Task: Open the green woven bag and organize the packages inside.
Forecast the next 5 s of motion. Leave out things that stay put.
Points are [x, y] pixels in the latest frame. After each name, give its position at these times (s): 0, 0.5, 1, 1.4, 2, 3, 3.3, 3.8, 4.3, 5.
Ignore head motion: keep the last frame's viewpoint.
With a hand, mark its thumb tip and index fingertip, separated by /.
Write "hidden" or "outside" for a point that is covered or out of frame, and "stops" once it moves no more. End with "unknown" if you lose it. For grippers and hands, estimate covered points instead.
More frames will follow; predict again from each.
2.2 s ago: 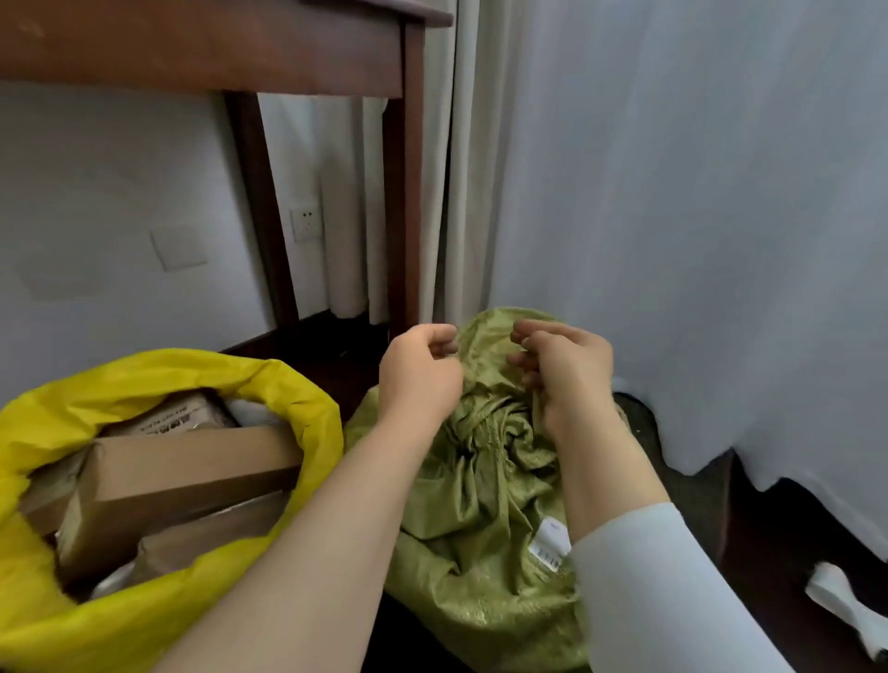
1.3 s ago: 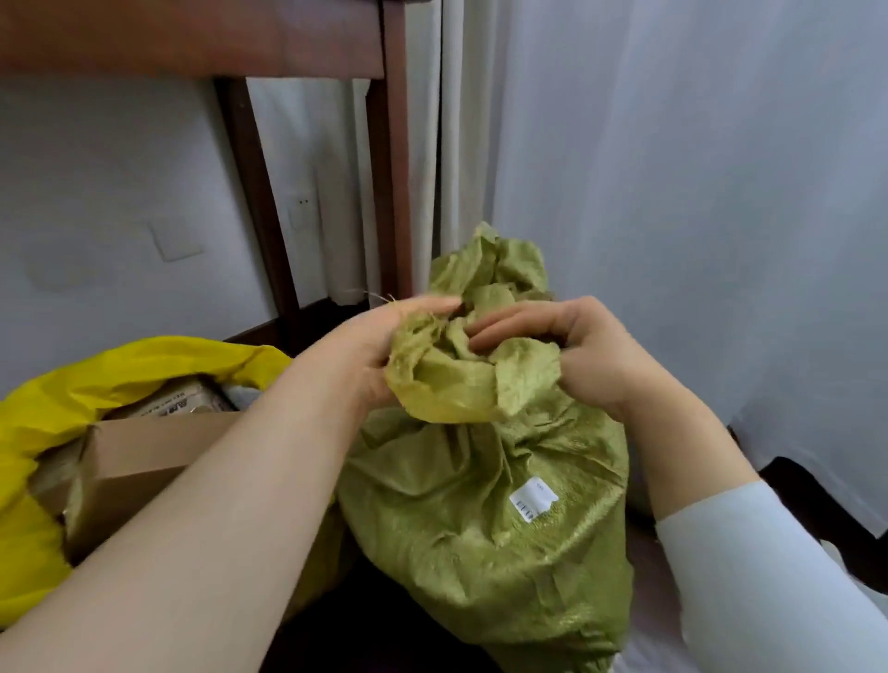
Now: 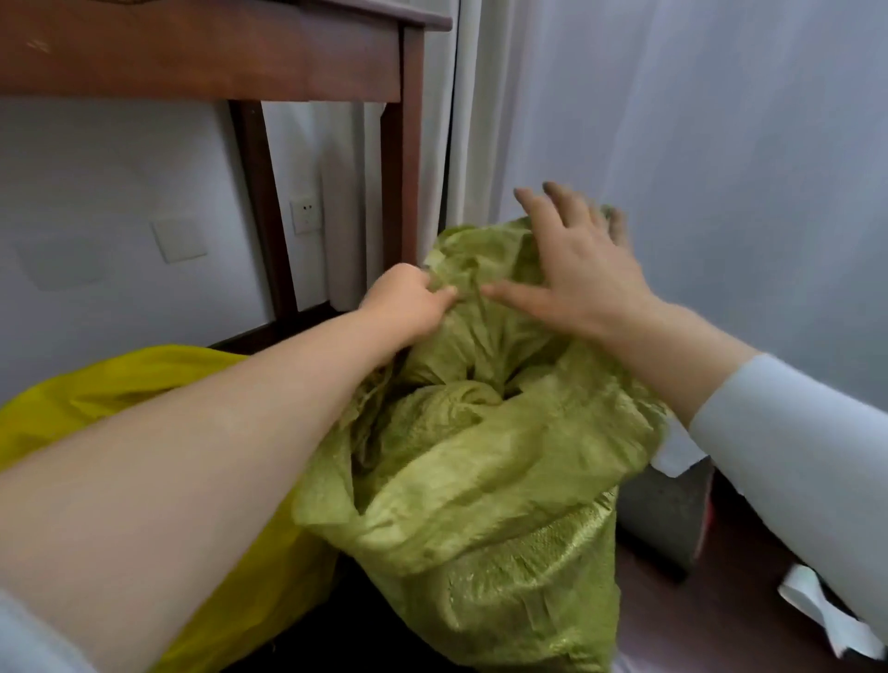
green woven bag: [486, 458] [490, 462] [503, 516] [492, 484] [505, 486] [524, 513] [518, 516] [509, 454] [470, 475] [486, 498]
left hand: [465, 289]/[437, 304] [325, 321]/[324, 329] [442, 419]/[404, 358] [348, 392]/[350, 361] [425, 304]/[426, 332] [468, 352]/[444, 381] [469, 357]/[446, 372] [397, 289]/[414, 304] [316, 340]/[327, 347] [474, 403]/[473, 466]
right hand: [480, 281]/[519, 190] [633, 412]/[583, 355] [544, 460]/[534, 361] [580, 324]/[566, 297] [661, 389]/[627, 375] [528, 308]/[574, 298] [604, 385]/[595, 388] [576, 279]/[567, 265] [521, 468]/[519, 457] [556, 453]/[527, 442]

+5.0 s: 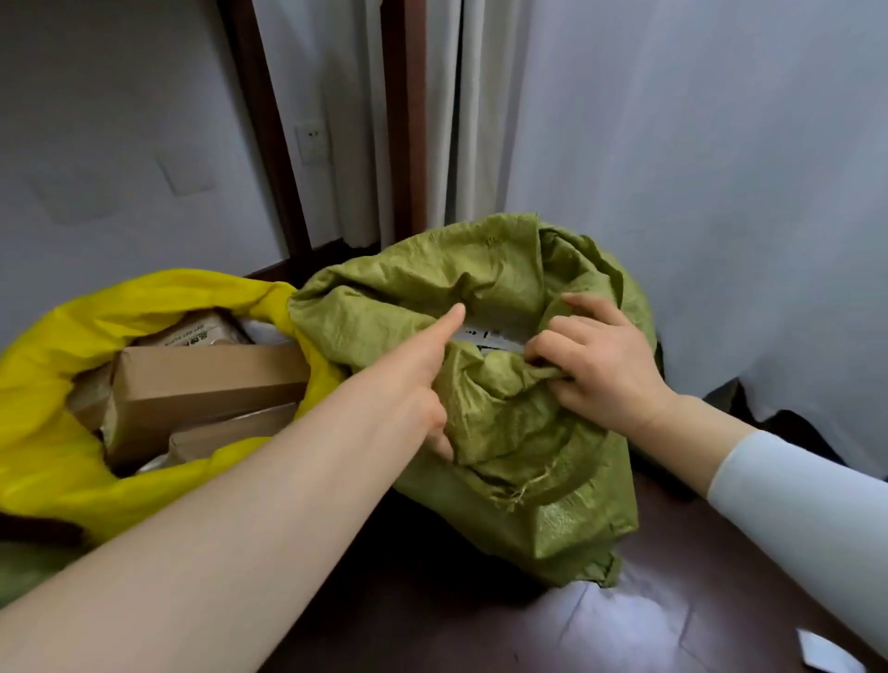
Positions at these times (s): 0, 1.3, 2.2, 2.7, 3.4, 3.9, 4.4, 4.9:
green woven bag: [493, 402] [500, 402] [535, 433] [532, 439] [522, 471] [556, 459] [575, 448] [567, 433]
left hand: [482, 312]/[481, 377] [351, 308]/[307, 292] [527, 285]/[535, 295] [576, 350]/[577, 240] [522, 264]/[490, 289] [446, 318]/[466, 240] [457, 271]/[461, 308] [438, 293]/[432, 298]
right hand: [565, 361]/[536, 352] [616, 298]/[585, 313] [662, 310]/[670, 284] [597, 294]/[595, 289] [532, 298]/[532, 243] [585, 275]/[583, 279] [622, 297]/[627, 317] [486, 379]/[486, 349]

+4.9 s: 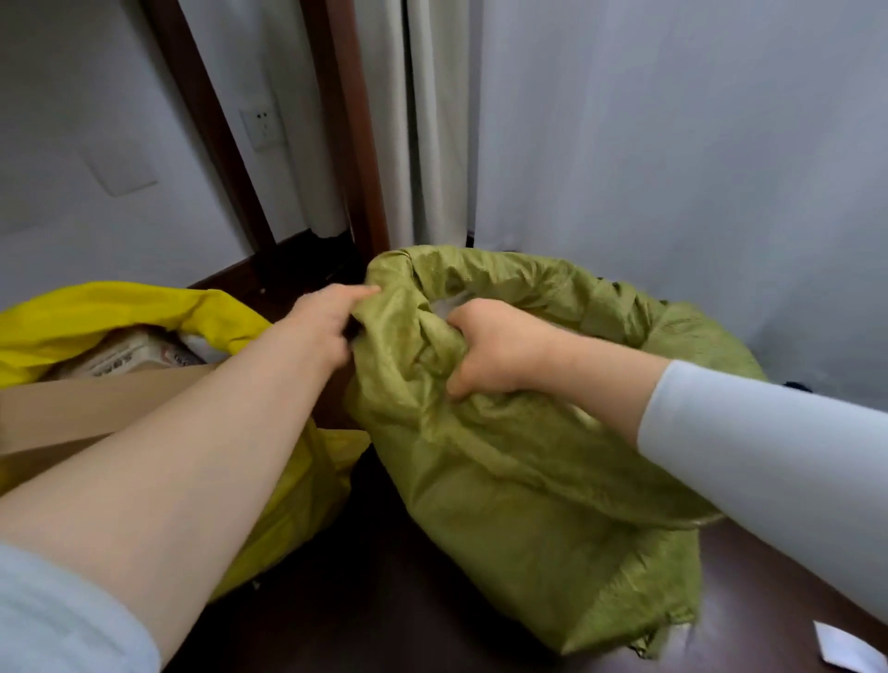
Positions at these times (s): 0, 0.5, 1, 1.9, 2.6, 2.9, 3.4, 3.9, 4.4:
green woven bag: [541, 444] [546, 487] [481, 458] [480, 470] [459, 485] [460, 469] [486, 482] [459, 483] [491, 466]
left hand: [386, 289]/[383, 294] [374, 359]/[388, 360] [300, 348]/[348, 348] [495, 560]/[523, 479] [440, 635]/[443, 579] [539, 376]/[536, 325] [558, 318]/[531, 312] [496, 259]/[485, 270] [394, 271]/[373, 295]
right hand: [439, 389]/[438, 354] [396, 436]/[439, 447] [431, 541]/[453, 483] [614, 447]/[579, 415] [685, 419]/[693, 384] [578, 378]/[610, 358] [629, 361]/[621, 361] [525, 325]/[515, 290] [566, 305]/[552, 305]

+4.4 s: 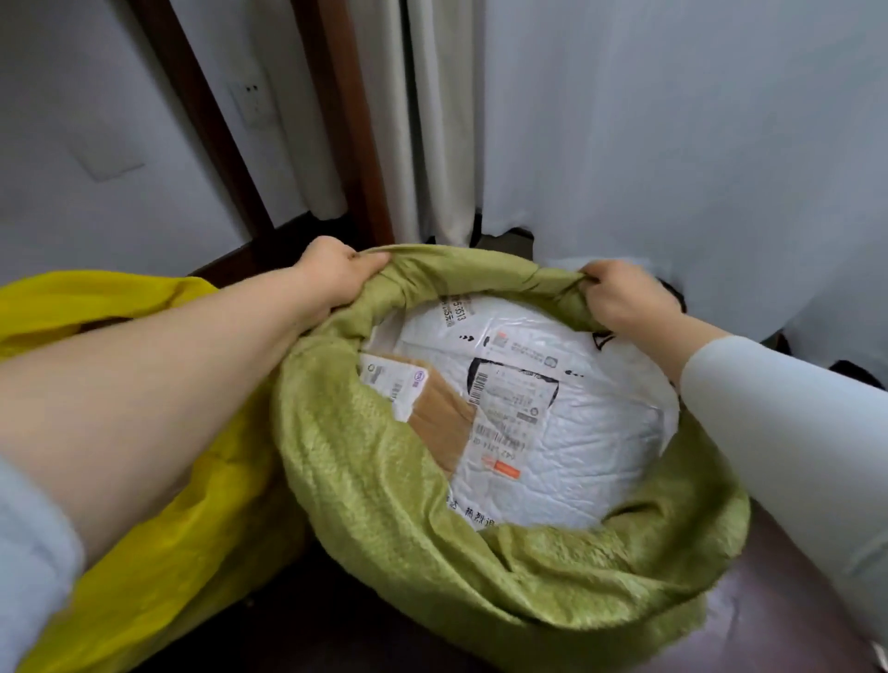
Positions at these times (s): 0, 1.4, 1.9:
small brown cardboard box with white label: [420, 405] [347, 413] [379, 388]
left hand: [390, 248]/[369, 277] [356, 461]/[292, 366] [359, 412]/[282, 372]
right hand: [588, 281]/[571, 282] [339, 425]/[341, 310] [403, 353]/[443, 358]

